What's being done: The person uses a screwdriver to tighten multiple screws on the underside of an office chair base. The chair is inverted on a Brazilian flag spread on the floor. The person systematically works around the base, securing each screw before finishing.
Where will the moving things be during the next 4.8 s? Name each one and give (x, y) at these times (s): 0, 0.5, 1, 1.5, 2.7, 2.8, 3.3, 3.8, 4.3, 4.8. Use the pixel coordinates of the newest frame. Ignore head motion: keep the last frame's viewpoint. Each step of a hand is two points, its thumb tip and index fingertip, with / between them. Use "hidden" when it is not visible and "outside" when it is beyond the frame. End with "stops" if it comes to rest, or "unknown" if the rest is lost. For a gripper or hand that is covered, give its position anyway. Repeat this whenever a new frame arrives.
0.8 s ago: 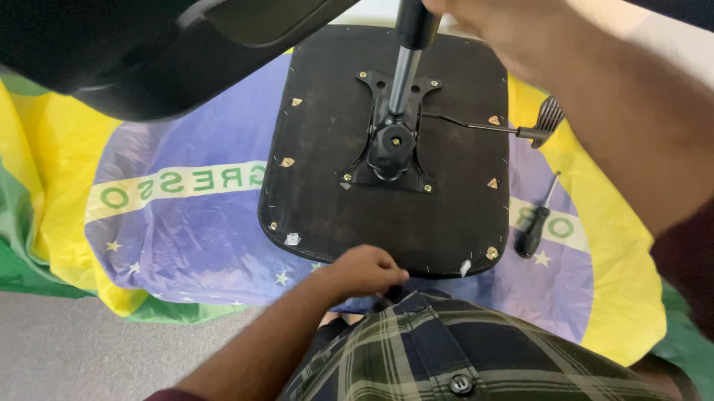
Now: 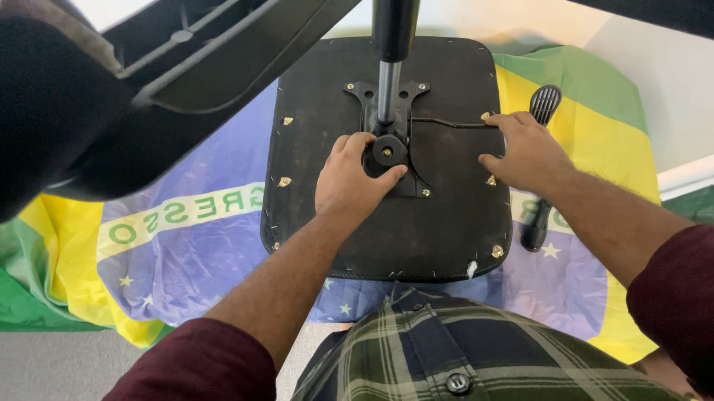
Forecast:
black-handled screwdriver: (538, 221) hidden hidden hidden (561, 199) (556, 202) (560, 197) (471, 198) (462, 179) (462, 179)
black star-shaped chair base: (190, 72) (249, 76) (254, 25) (257, 1) stops
left hand: (401, 172)/(371, 141) (374, 113)/(331, 86) (312, 50)/(292, 25) (368, 127)/(319, 48) (366, 207)/(347, 165) (364, 209)/(349, 189) (351, 211)/(339, 206) (349, 213)/(338, 207) (350, 210)/(337, 179) (380, 202)/(343, 108)
right hand: (483, 161)/(491, 120) (490, 202)/(500, 165) (497, 208)/(511, 169) (492, 193)/(528, 137) (536, 221)/(561, 217) (531, 229)/(555, 224) (542, 233)/(554, 239) (481, 233)/(494, 214) (464, 197)/(492, 167) (460, 175)/(530, 87)

